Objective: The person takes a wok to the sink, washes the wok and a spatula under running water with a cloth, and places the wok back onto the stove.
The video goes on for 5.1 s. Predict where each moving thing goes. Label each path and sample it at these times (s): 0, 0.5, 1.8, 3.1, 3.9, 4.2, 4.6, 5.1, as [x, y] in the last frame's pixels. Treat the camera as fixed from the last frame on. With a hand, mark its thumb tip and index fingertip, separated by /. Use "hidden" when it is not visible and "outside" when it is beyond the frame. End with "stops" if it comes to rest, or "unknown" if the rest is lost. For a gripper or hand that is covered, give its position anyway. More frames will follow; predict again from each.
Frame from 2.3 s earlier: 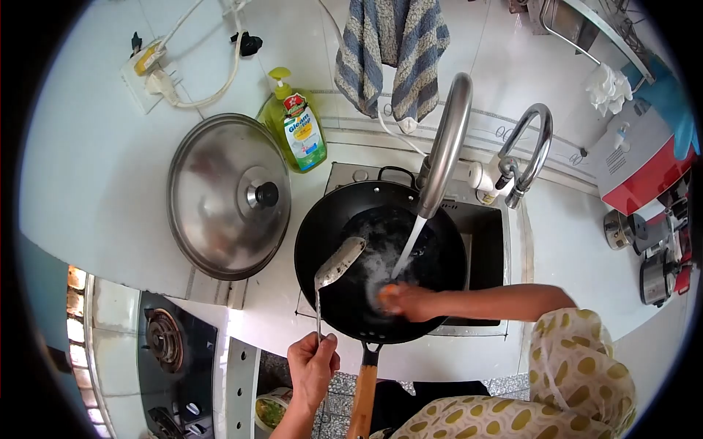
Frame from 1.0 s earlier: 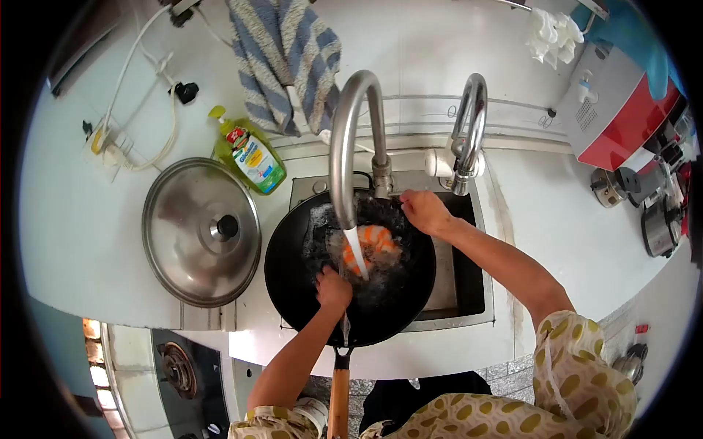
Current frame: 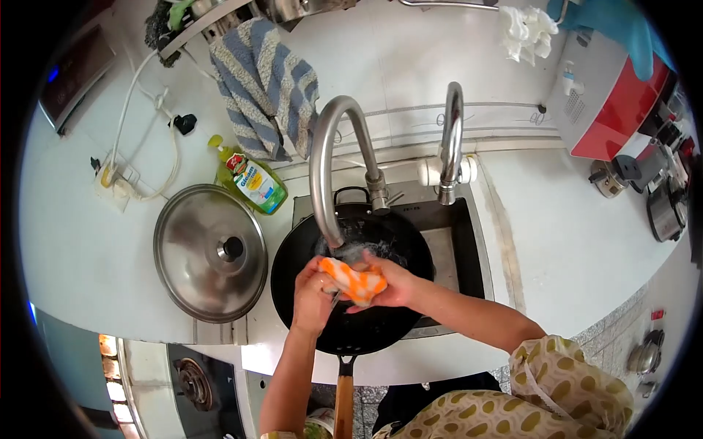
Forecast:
metal spatula: [343, 306] [343, 306] [343, 306] [343, 306] [343, 306] [339, 293] [331, 301] [418, 286]
orange and white striped cloth: [354, 280] [342, 289] [434, 252] [441, 160] [338, 36] stops
left hand: [329, 272]/[334, 267] [343, 252]/[350, 247] [379, 281]/[378, 251] [388, 184]/[394, 134] [275, 247]/[273, 230] [294, 380]/[306, 379] [330, 394]/[358, 392] [347, 398]/[351, 395]
right hand: [366, 250]/[346, 271] [330, 302]/[341, 303] [471, 220]/[469, 201] [421, 119]/[401, 114] [392, 276]/[385, 264] [343, 318]/[329, 302] [326, 317]/[323, 312] [420, 290]/[422, 299]

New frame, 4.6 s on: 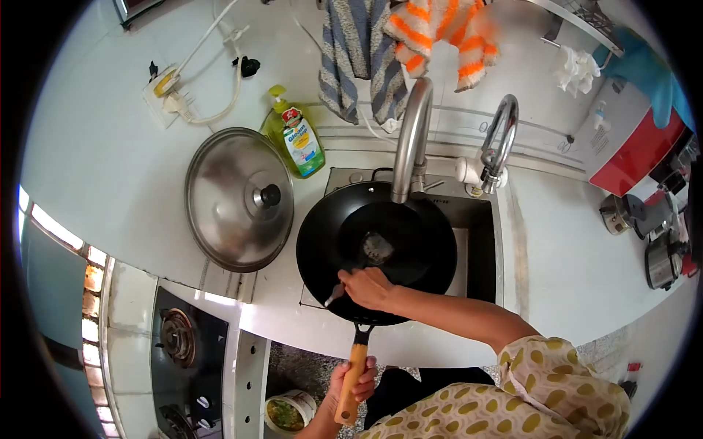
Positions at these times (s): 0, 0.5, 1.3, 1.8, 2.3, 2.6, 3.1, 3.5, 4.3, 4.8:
black wok with wooden handle: [377, 255] [380, 253] [373, 220] [377, 248] [380, 255] [381, 256] [390, 255] [393, 262] [366, 333] [471, 349]
metal spatula: [358, 269] [459, 257] [452, 271] [387, 253] [393, 258] [393, 258] [393, 258] [393, 258] [420, 317] [532, 340]
left hand: [343, 361]/[372, 363] [364, 366]/[369, 364] [364, 358]/[358, 356] [368, 363]/[373, 361] [367, 364]/[377, 363] [371, 363]/[378, 362] [385, 360]/[393, 361] [399, 374]/[405, 371] outside outside
right hand: [351, 283]/[348, 278] [462, 260]/[461, 269] [454, 289]/[452, 286] [398, 279]/[388, 275] [447, 192]/[443, 183] [446, 197]/[442, 190] [443, 196]/[444, 190] [433, 239]/[434, 225] [475, 345]/[468, 336] [577, 362]/[572, 352]

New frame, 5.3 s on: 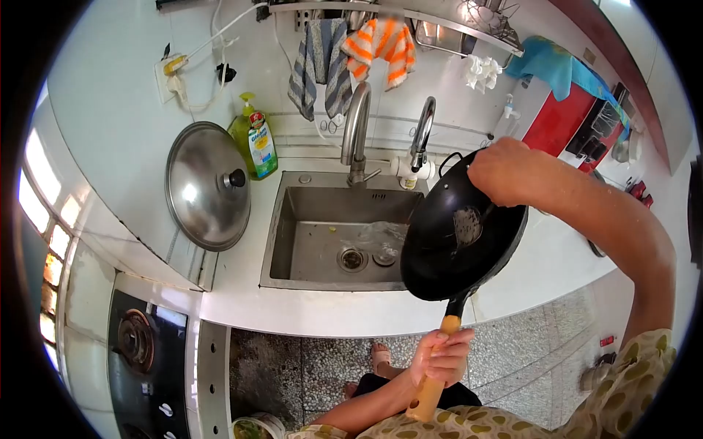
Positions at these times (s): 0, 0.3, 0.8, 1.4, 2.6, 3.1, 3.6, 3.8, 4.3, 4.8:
black wok with wooden handle: [464, 227] [461, 238] [455, 255] [441, 418] hidden [133, 417] [260, 357] [304, 301] [320, 263] [337, 269]
metal spatula: [476, 217] [460, 212] [467, 242] [453, 380] [117, 381] [166, 408] [413, 227] stops
left hand: [442, 335]/[444, 344] [447, 338]/[451, 348] [454, 366]/[456, 374] outside outside unknown
right hand: [502, 189]/[499, 188] [480, 192]/[478, 191] [496, 228]/[493, 223] [528, 355]/[523, 359] [149, 378]/[146, 377] [210, 403]/[208, 397] [394, 238]/[395, 213] [395, 199]/[390, 173] [384, 184]/[380, 178] [341, 176]/[341, 175]

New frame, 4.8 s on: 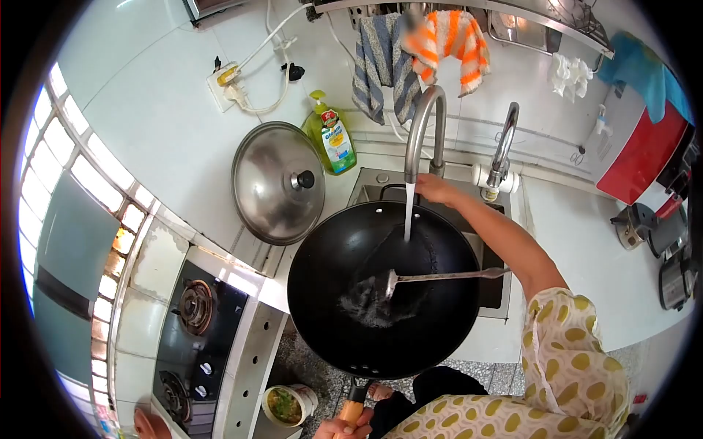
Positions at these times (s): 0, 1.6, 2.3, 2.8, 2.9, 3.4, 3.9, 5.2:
black wok with wooden handle: [383, 290] [413, 286] [416, 285] [418, 287] [419, 286] [420, 287] [423, 276] [208, 361]
left hand: [352, 416]/[357, 415] [352, 403]/[356, 406] [360, 402]/[367, 403] [363, 404]/[368, 407] [364, 404]/[369, 407] [371, 406]/[377, 408] [375, 393]/[379, 397] outside
right hand: [412, 185]/[414, 182] [440, 193]/[446, 196] stops

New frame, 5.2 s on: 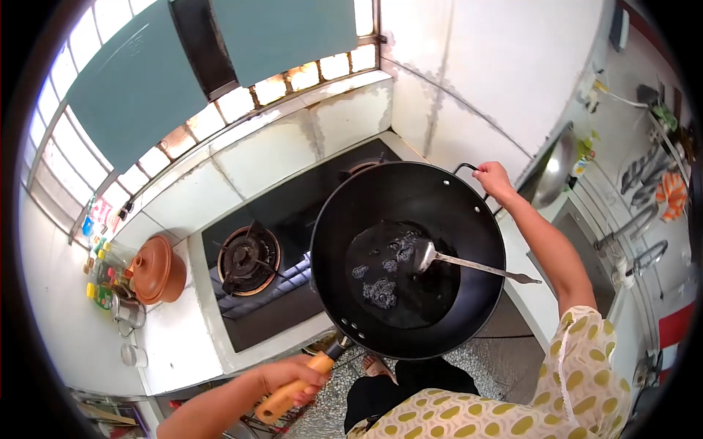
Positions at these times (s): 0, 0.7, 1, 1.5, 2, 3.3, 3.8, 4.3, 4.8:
black wok with wooden handle: [408, 260] [373, 183] [371, 176] [371, 172] [370, 164] [372, 158] stops
left hand: [325, 381]/[323, 380] [288, 247]/[284, 247] [292, 229]/[288, 232] [293, 228]/[289, 228] [307, 242]/[303, 245] [210, 378]/[202, 371] [210, 381]/[202, 375] stops
right hand: [474, 174]/[478, 179] [413, 108]/[417, 108] [410, 106]/[413, 107] [412, 109]/[415, 107] [389, 100]/[387, 93] [361, 255]/[368, 251] [346, 257]/[359, 252] [357, 257]/[368, 256] [375, 260]/[378, 257]

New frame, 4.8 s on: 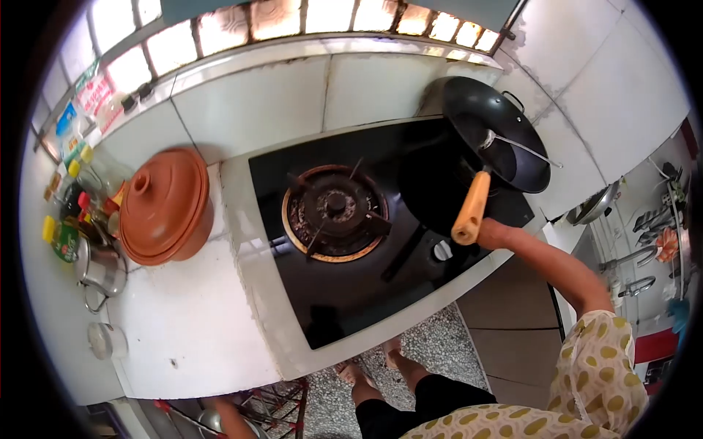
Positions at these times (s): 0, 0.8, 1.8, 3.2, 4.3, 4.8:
gray-blue range hood flap: outside outside outside outside [627, 27] [627, 27]
left hand: [212, 371]/[203, 365] [459, 317]/[432, 294] [499, 252]/[479, 229] outside [393, 437]/[381, 429] unknown
right hand: [473, 237]/[472, 234] [478, 239]/[478, 235] [477, 239]/[474, 234] [481, 38]/[480, 31] [667, 96]/[655, 82] unknown

